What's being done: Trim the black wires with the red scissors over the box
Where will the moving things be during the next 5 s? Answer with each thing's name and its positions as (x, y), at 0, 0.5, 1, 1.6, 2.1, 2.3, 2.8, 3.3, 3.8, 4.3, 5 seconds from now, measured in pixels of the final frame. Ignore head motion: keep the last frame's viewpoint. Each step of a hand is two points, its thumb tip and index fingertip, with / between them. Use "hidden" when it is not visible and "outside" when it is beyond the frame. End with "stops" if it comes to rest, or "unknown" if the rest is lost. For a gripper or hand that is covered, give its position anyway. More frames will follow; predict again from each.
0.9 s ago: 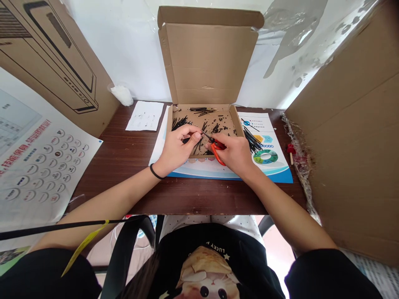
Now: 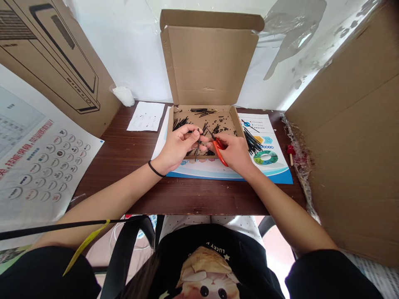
short black wire: (198, 147) (200, 148) (198, 148) (201, 145) (204, 148) (203, 148) (203, 148) (203, 148) (204, 149) (205, 147) (203, 140)
left hand: (204, 131)/(199, 133) (204, 133)/(198, 134) (207, 135)/(197, 135) (203, 131)/(199, 137) (204, 134)/(203, 138) stops
right hand: (205, 144)/(211, 146) (206, 147)/(207, 145) (202, 148)/(205, 144) (202, 147)/(207, 136) (199, 148)/(207, 139) (198, 148)/(207, 140) (198, 147)/(206, 141) (199, 148)/(207, 140) (199, 149)/(206, 139) (201, 150)/(209, 137) (201, 150)/(210, 139)

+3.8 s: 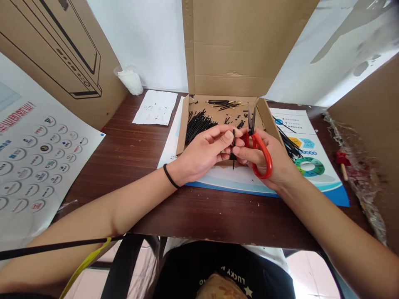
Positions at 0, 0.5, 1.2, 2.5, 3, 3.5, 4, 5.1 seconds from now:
red-handled scissors: (256, 145) (259, 146) (259, 147) (245, 148) (245, 148) (245, 148) (249, 144) (246, 148)
short black wire: (234, 149) (236, 148) (233, 137) (223, 142) stops
left hand: (239, 131)/(239, 135) (240, 131)/(238, 138) (238, 126)/(237, 134) (222, 135)/(222, 139) (221, 135)/(222, 142) (222, 136)/(223, 145) (222, 135)/(223, 144) (224, 135)/(225, 141)
right hand: (230, 150)/(236, 137) (234, 152)/(239, 134) (233, 151)/(240, 136) (250, 140)/(243, 136) (248, 141)/(243, 138) (247, 142)/(246, 143) (244, 141)/(249, 139) (246, 143)/(249, 145)

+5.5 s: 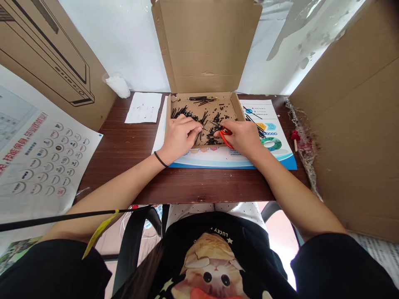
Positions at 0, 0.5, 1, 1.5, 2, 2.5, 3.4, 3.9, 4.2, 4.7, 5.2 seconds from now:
red-handled scissors: (223, 133) (219, 135) (219, 135) (219, 136) (227, 130) (227, 125) (227, 125) (219, 132) (219, 129) (232, 123) (227, 127)
short black wire: (201, 133) (201, 133) (201, 134) (199, 134) (199, 136) (208, 125) (210, 126) (209, 124) (209, 126) (212, 110) (213, 109)
left hand: (200, 127)/(203, 132) (200, 126)/(202, 131) (200, 126)/(202, 132) (200, 126)/(203, 132) (203, 126)/(204, 130) (208, 129)/(210, 123) (212, 127)/(211, 131) (210, 121)/(205, 137) (206, 132)/(205, 138) (205, 121)/(206, 132) (213, 124)/(209, 138)
right hand: (216, 131)/(223, 132) (216, 133)/(221, 131) (218, 131)/(222, 132) (215, 133)/(222, 134) (212, 126)/(222, 131) (209, 122)/(216, 120) (210, 123)/(220, 119) (211, 126)/(214, 124) (213, 124)/(215, 122) (223, 121)/(228, 117) (207, 125)/(216, 122)

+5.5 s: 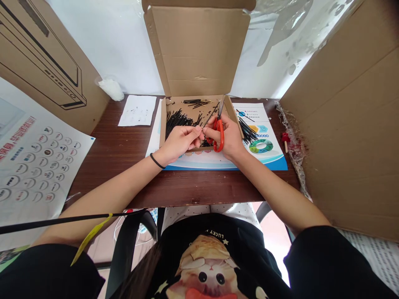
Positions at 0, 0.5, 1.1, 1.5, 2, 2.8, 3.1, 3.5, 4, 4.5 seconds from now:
red-handled scissors: (219, 130) (218, 131) (224, 125) (227, 124) (218, 131) (217, 131) (226, 125) (224, 127) (222, 128) (231, 123)
short black wire: (210, 116) (209, 116) (208, 125) (204, 119) (197, 133) (201, 126) (200, 96) hidden hidden hidden
short black wire: hidden hidden hidden hidden hidden hidden hidden hidden (190, 119) (202, 135)
left hand: (206, 126)/(203, 141) (204, 131)/(199, 141) (202, 139)/(195, 147) (193, 136)/(189, 145) (195, 135)/(186, 142) (206, 115)/(205, 123) (198, 92)/(199, 94) (197, 121)/(194, 122) (190, 117)/(186, 119) (198, 126)/(197, 131)
right hand: (200, 128)/(210, 126) (200, 127)/(210, 127) (214, 118)/(217, 116) (224, 117)/(225, 117) (216, 125)/(212, 121) (201, 130)/(208, 127) (212, 118)/(217, 121) (210, 122)/(215, 123) (207, 124)/(212, 125) (216, 115)/(224, 117)

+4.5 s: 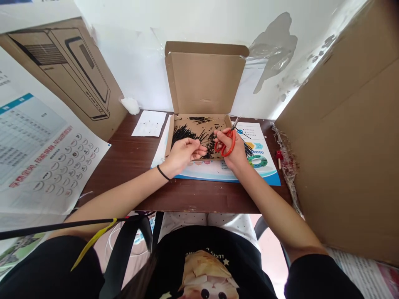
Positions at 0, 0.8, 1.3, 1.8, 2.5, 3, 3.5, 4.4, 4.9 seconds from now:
red-handled scissors: (228, 140) (228, 139) (223, 142) (221, 143) (221, 144) (221, 144) (221, 144) (217, 146) (216, 147)
left hand: (200, 140)/(199, 145) (207, 149)/(201, 153) (209, 155)/(205, 156) (209, 155)/(206, 156) (209, 156)/(206, 156) (207, 149)/(209, 154) (204, 148)/(204, 152) (198, 144)/(201, 145) (200, 143)/(202, 146)
right hand: (215, 132)/(223, 134) (216, 131)/(224, 131) (208, 136)/(217, 134) (207, 137)/(214, 134) (207, 137)/(212, 135) (208, 138)/(212, 135) (208, 138)/(213, 137) (204, 142)/(208, 143) (203, 144)/(206, 145)

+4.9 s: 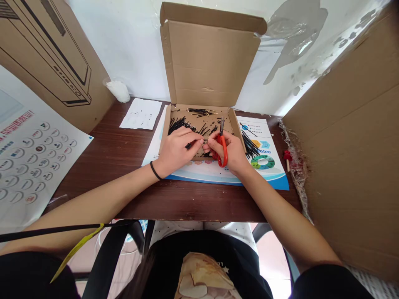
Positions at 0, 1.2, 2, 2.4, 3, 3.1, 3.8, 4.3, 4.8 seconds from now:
right hand: (205, 141)/(209, 142) (217, 142)/(215, 137) (217, 142)/(216, 139) (219, 141)/(216, 139) (221, 139)/(219, 141) (220, 140)/(219, 142) (213, 144)/(218, 143) stops

